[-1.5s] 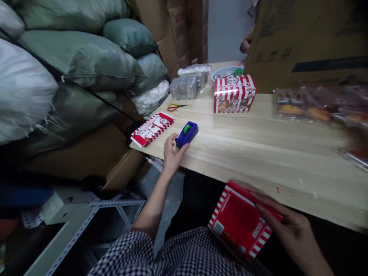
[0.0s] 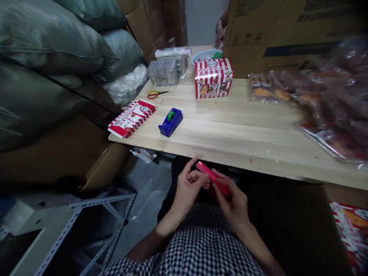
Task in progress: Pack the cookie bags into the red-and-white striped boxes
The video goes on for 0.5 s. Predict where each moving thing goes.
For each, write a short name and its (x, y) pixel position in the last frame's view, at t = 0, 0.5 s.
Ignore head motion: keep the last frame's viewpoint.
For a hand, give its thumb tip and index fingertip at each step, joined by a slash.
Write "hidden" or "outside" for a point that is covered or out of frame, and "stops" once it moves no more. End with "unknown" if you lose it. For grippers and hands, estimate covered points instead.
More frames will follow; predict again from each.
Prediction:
right hand: (217, 188)/(213, 178) (225, 181)/(217, 173)

